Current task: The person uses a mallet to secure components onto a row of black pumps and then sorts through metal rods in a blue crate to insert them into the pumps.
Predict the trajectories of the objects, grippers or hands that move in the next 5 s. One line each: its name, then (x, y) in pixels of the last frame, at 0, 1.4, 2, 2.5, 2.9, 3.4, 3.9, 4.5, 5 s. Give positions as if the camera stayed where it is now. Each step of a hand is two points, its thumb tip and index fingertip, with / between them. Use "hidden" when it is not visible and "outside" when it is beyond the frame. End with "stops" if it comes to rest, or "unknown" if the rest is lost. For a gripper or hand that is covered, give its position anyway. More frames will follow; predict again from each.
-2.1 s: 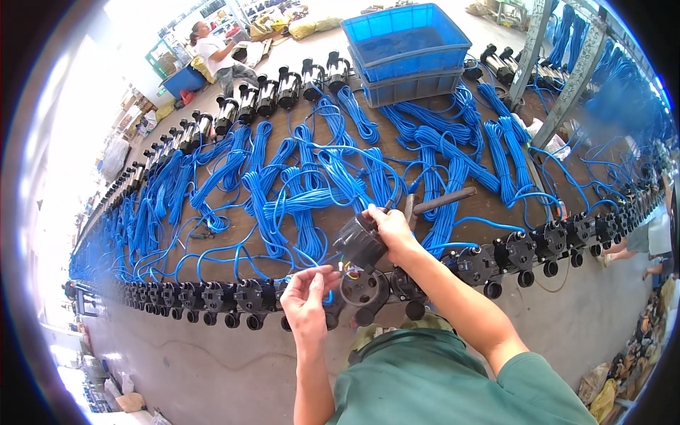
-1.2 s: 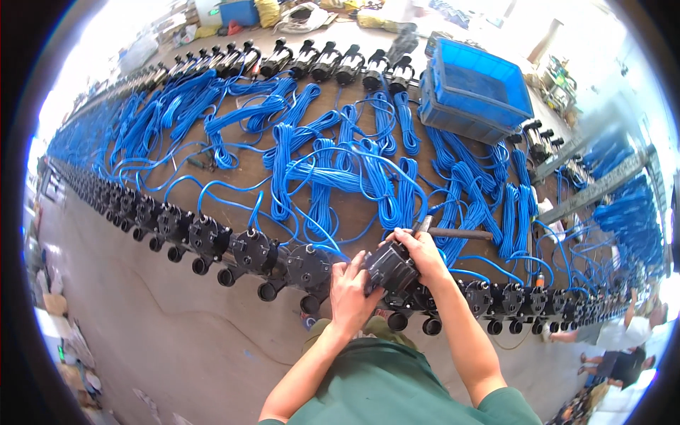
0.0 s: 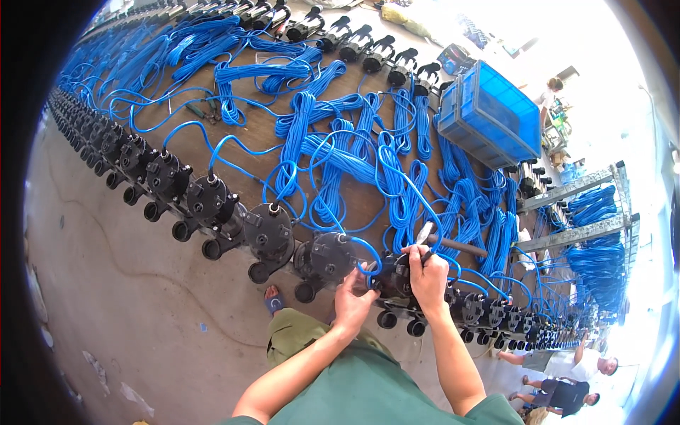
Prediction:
black pump top cover with blue cable: (396, 276) (388, 281) (384, 273) (379, 279) (382, 280) (380, 280) (381, 281) (384, 282) (392, 282)
steel hammer with dark handle: (446, 242) (446, 242) (446, 242) (446, 242) (430, 243) (485, 255) (420, 327) (406, 307) (423, 312)
left hand: (378, 290)/(366, 263) (361, 288)/(361, 267) (384, 277)/(376, 247) (383, 284)/(381, 259) (383, 286)/(384, 262) (381, 285)/(384, 261) (382, 285)/(386, 263) (390, 305)/(389, 259) (395, 303)/(392, 260)
right hand: (414, 249)/(410, 252) (406, 254)/(405, 255) (393, 256)/(394, 260) (441, 232)/(445, 231) (445, 251)/(447, 246) (486, 280)/(491, 284) (424, 333)/(430, 327) (407, 325)/(415, 313) (420, 325)/(424, 327)

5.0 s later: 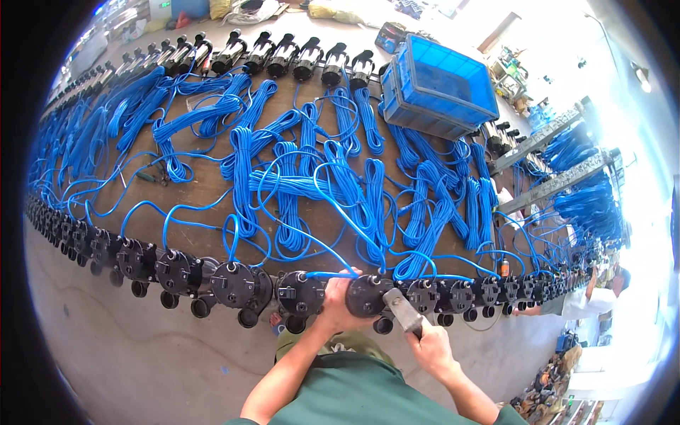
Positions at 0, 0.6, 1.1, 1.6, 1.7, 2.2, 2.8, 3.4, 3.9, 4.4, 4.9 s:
black pump top cover with blue cable: (368, 295) (359, 296) (354, 299) (337, 313) stops
steel hammer with dark handle: (407, 316) (397, 298) (420, 309) (412, 332) (406, 332) (399, 339) (425, 349) (403, 340) (396, 352) (400, 347) (409, 341)
left hand: (377, 314)/(360, 275) (371, 313)/(355, 275) (369, 313)/(347, 278) (349, 331)/(338, 318) (347, 331)/(338, 316) (342, 331)/(340, 309) (344, 333)/(338, 315) (340, 332)/(335, 314) (343, 333)/(336, 312) (341, 331)/(337, 317) (344, 339)/(337, 324)
right hand: (406, 330)/(412, 329) (399, 323)/(403, 323) (414, 331)/(412, 334) (406, 348)/(409, 359) (403, 348)/(407, 360) (396, 353)/(396, 368) (417, 357)/(404, 375) (398, 353)/(398, 368) (387, 362)/(388, 376) (389, 361)/(397, 370) (398, 356)/(406, 362)

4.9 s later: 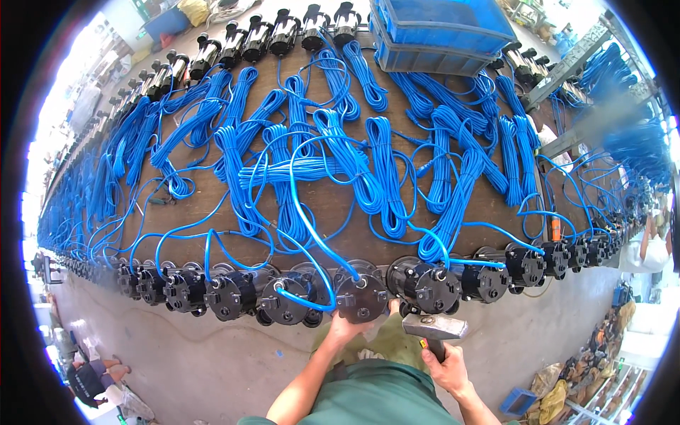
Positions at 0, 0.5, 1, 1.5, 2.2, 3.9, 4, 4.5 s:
black pump top cover with blue cable: (361, 297) (361, 298) (369, 282) (370, 286) (380, 304) hidden hidden hidden
steel hammer with dark handle: (435, 334) (445, 341) (389, 323) (460, 313) (544, 262) hidden hidden hidden
left hand: (373, 324)/(366, 307) (371, 308)/(367, 302) (379, 308)/(376, 309) (365, 331)/(353, 319) (344, 296)/(345, 291) unknown
right hand: (420, 351)/(430, 357) (421, 354)/(422, 339) (379, 345)/(390, 330) (448, 341)/(456, 343) (543, 282)/(546, 281) (195, 385)/(192, 375) (160, 372)/(157, 365) (111, 355)/(111, 352)

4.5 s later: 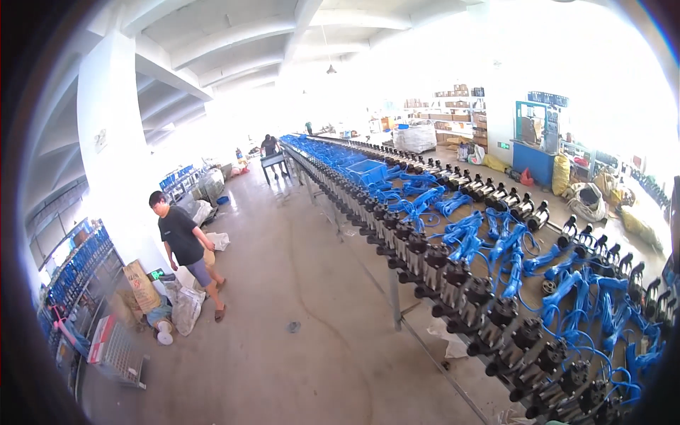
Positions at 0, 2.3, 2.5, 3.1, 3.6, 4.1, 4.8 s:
blue crate of metal rods: (367, 172) (367, 172) (367, 172) (365, 174) (365, 142) (358, 187) outside
right hand: outside (335, 167)/(338, 169) (356, 165)/(361, 167) (371, 177)/(375, 181) (368, 135)/(378, 148) (338, 196)/(342, 222) outside

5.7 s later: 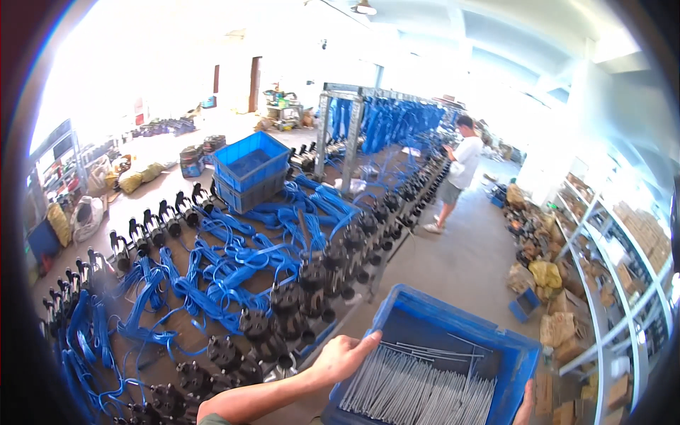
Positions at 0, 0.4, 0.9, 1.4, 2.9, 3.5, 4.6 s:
blue crate of metal rods: (433, 367) (395, 200) (321, 156) (328, 206) (331, 199) stops
small bunch of metal rods: hidden hidden hidden hidden hidden (327, 192) (352, 241)
left hand: (374, 336)/(360, 360) (332, 169)/(339, 187) (280, 143)/(279, 156) (289, 203)/(291, 218) (335, 201)/(333, 201) (329, 188)/(333, 191) (351, 235)/(356, 233)
right hand: (534, 376)/(511, 374) (468, 186)/(456, 189) (357, 136)/(348, 147) (343, 185)/(343, 199) (336, 197)/(337, 198) (342, 204)/(342, 203) (328, 202)/(328, 200)

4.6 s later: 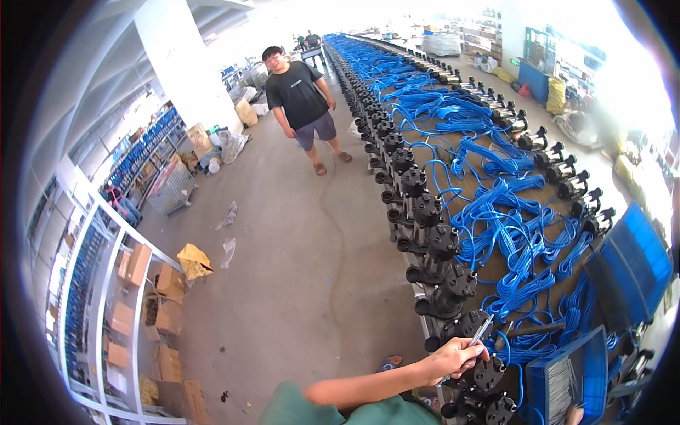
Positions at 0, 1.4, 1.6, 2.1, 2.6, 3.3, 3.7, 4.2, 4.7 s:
small bunch of metal rods: (474, 342) (477, 350) (470, 353) (478, 371) (471, 374) (594, 351) (556, 339) (473, 299) (455, 266)
handful of metal rods: hidden outside (567, 421) (561, 415) (558, 418) (610, 394) (576, 364) (528, 314) (484, 263)
left hand: (483, 346)/(484, 359) (488, 350)/(488, 362) (482, 351)/(482, 362) (488, 370)/(487, 381) (482, 376)/(476, 386) (594, 363)/(591, 367) (556, 350)/(549, 358) (489, 302)/(487, 324) (465, 259)/(478, 277)
right hand: (575, 406)/(577, 409) (576, 412)/(566, 421) (572, 411)/(565, 418) (561, 409)/(564, 412) (559, 412)/(563, 414) (618, 373)/(617, 371) (582, 332)/(577, 331) (517, 286)/(511, 290) (473, 245)/(470, 264)

